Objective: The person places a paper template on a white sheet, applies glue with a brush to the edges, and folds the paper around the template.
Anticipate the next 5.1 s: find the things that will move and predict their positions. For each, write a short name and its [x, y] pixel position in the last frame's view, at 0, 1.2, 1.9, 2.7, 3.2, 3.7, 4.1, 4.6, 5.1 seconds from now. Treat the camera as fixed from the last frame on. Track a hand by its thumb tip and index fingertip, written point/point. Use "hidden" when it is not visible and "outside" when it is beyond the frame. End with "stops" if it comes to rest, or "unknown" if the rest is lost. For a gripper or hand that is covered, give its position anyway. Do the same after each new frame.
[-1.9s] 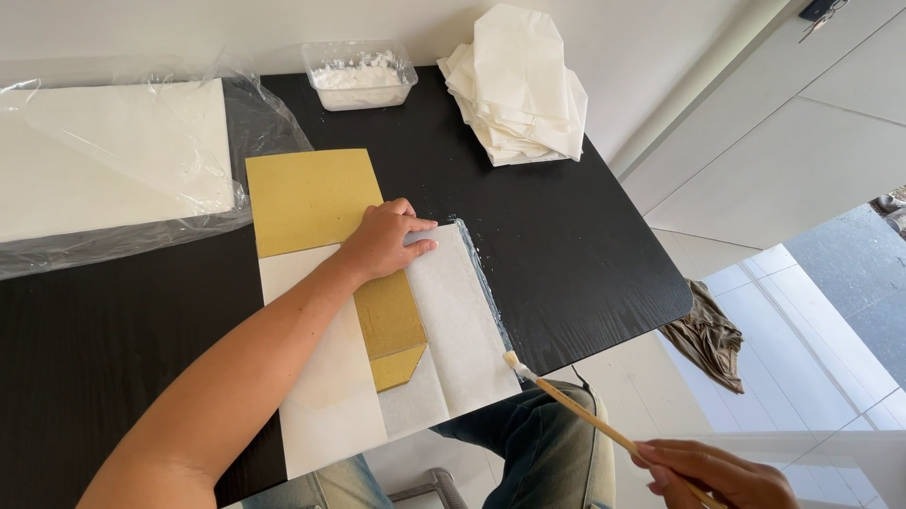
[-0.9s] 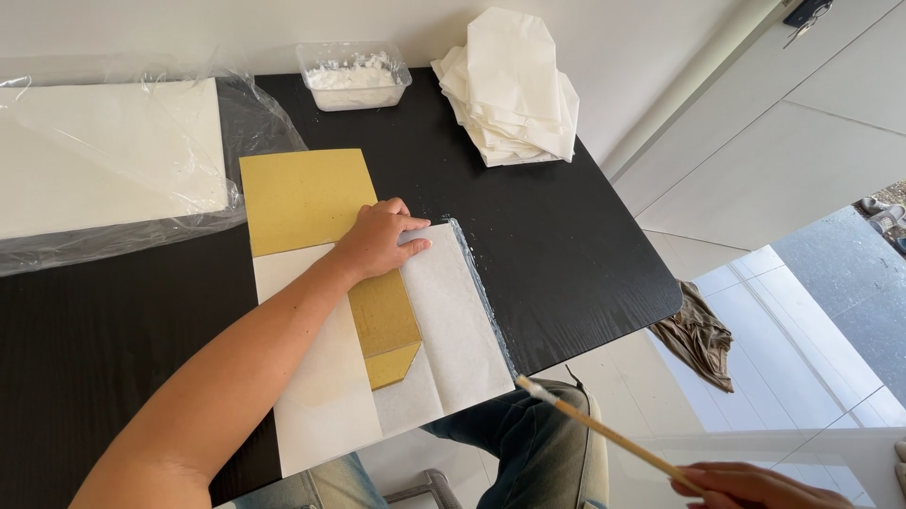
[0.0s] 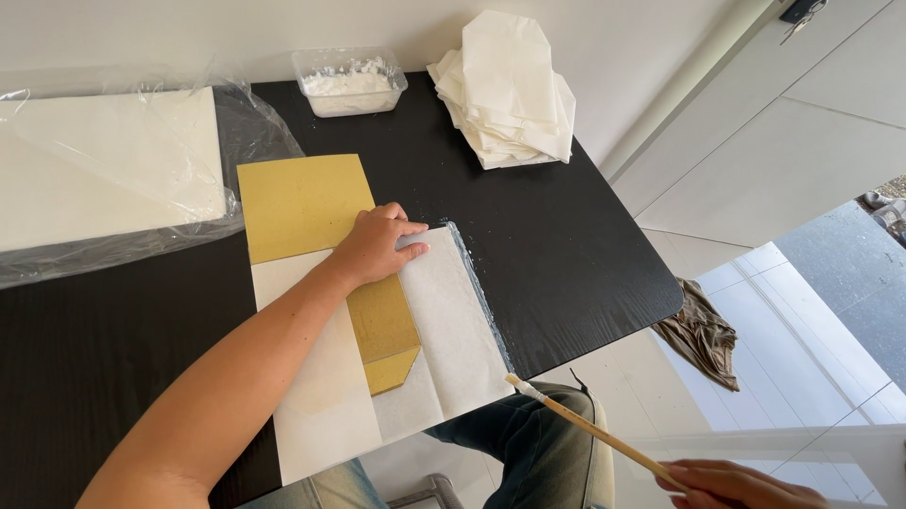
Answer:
wooden-handled glue brush: [612, 441] [537, 288] [532, 281] [592, 377] [600, 437] [562, 276] [526, 119] [407, 86] [407, 92]
white paper sheet: [386, 352] [387, 356] [387, 354] [387, 353] [384, 355] [386, 354] [388, 334] [377, 291] [379, 306]
left hand: [425, 248]/[427, 228] [426, 247]/[429, 234] [427, 247]/[427, 233] [428, 247]/[427, 234] [425, 246]/[422, 231] [427, 245]/[417, 234] [432, 252]/[418, 240] [429, 245]/[421, 237] [421, 223]/[409, 232]
right hand: [671, 494]/[652, 478] [545, 304]/[537, 286] [539, 294]/[528, 279] [599, 387]/[584, 375] [725, 466]/[703, 442] unknown

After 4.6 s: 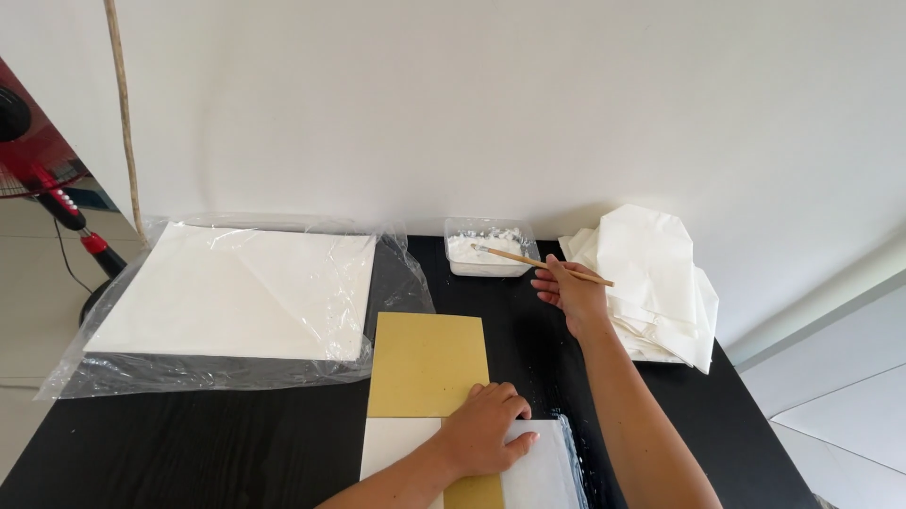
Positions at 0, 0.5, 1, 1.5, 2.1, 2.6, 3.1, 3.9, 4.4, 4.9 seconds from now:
white paper sheet: [474, 472] [475, 496] outside outside outside outside outside outside outside outside
left hand: [538, 438]/[530, 421] [535, 414]/[520, 416] [507, 377]/[512, 399] [508, 374]/[513, 388] [518, 425]/[517, 419] [516, 418]/[516, 425] [513, 408]/[511, 417] [519, 394]/[532, 389] outside/[381, 461] outside/[393, 452]
right hand: [547, 256]/[546, 266] [546, 385]/[540, 390] [512, 435]/[503, 414] [508, 430]/[518, 415] [519, 414]/[532, 410] [629, 466]/[595, 484] [644, 482]/[580, 491] outside/[572, 508] outside/[572, 503] outside/[555, 481]

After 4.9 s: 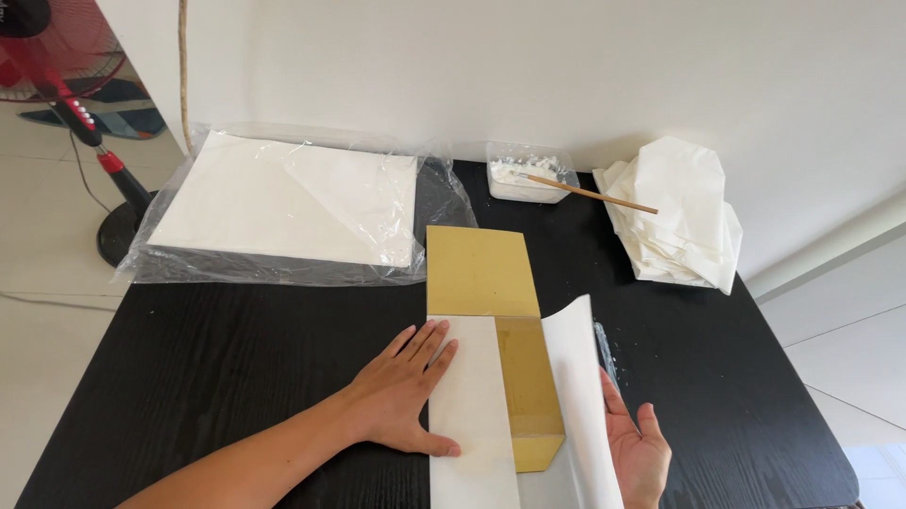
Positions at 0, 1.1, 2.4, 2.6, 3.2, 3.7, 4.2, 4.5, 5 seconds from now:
left hand: [459, 455]/[457, 341] [469, 454]/[465, 338] [476, 463]/[474, 341] [473, 464]/[478, 346] outside/[478, 442] outside/[483, 450] [451, 490]/[482, 442] [460, 477]/[487, 436] [489, 458]/[497, 420]
right hand: [648, 405]/[599, 373] [550, 364]/[531, 333] outside/[486, 433] outside/[498, 446] outside/[519, 459] outside/[534, 458] [551, 497]/[530, 442] [553, 492]/[527, 449] [532, 452]/[527, 413]

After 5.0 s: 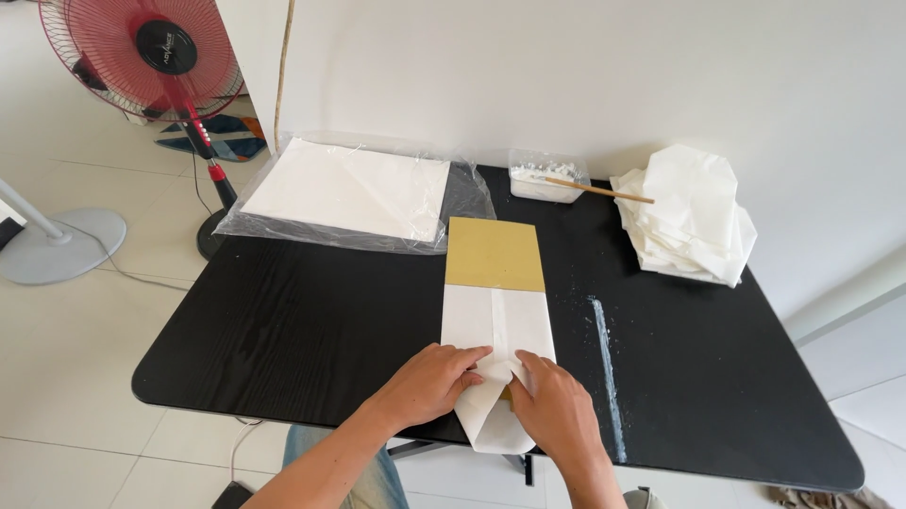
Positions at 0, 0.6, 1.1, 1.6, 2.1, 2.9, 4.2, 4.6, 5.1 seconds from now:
white paper sheet: [498, 361] [496, 357] [494, 352] [496, 348] [496, 348] [496, 345] [493, 340] [494, 345] [493, 349]
left hand: [479, 376]/[491, 352] [474, 374]/[487, 350] [481, 349]/[480, 311] [480, 348]/[489, 330] [490, 365]/[490, 329] [496, 425]/[499, 330] [482, 443]/[471, 330] [467, 348]/[456, 341] [465, 341]/[466, 339]
right hand: [518, 379]/[520, 354] [514, 364]/[510, 349] [524, 369]/[524, 361] [509, 373]/[521, 340] [506, 376]/[520, 344] [484, 393]/[509, 336] [470, 440]/[509, 336] [518, 356]/[523, 344] [517, 354]/[517, 351]

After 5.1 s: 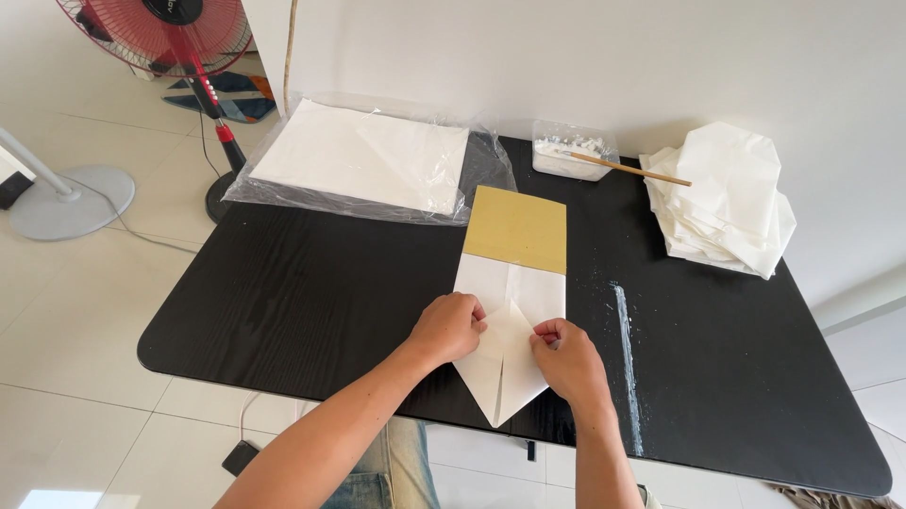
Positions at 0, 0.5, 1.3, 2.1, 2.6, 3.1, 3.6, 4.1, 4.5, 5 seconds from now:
left hand: [479, 325]/[479, 322] [482, 338]/[487, 338] [473, 369]/[488, 342] [473, 328]/[472, 328] [477, 326]/[475, 330] [480, 340]/[493, 336] [492, 352]/[509, 322] [494, 390]/[503, 339] [495, 393]/[508, 344] [495, 364]/[506, 329]
right hand: [533, 341]/[533, 338] [528, 352]/[525, 347] [501, 359]/[528, 349] [529, 344]/[530, 341] [536, 335]/[531, 343] [540, 342]/[526, 341] [518, 325]/[534, 341] [511, 349]/[532, 340] [507, 361]/[529, 339] [638, 232]/[643, 231]

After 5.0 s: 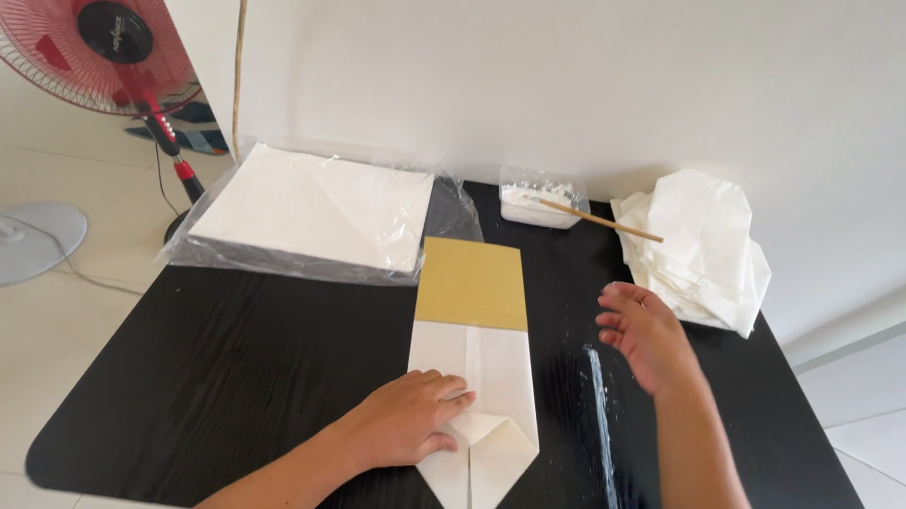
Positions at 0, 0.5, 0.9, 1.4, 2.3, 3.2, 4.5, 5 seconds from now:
wooden-handled glue brush: [592, 218] [591, 213] [606, 208] [598, 212] [640, 257] [610, 330] stops
white paper sheet: [473, 413] [478, 381] [475, 382] [474, 386] [474, 398] stops
left hand: [455, 446]/[467, 402] [469, 404]/[461, 403] [466, 405]/[454, 398] [465, 407]/[452, 399] [463, 404]/[454, 395] [462, 393]/[453, 398] stops
right hand: [607, 293]/[612, 289] [627, 220]/[621, 216] [653, 210]/[642, 217] [643, 223]/[634, 223] [730, 238]/[711, 254] [667, 277]/[662, 302] [666, 272]/[659, 298] [678, 273]/[670, 299]

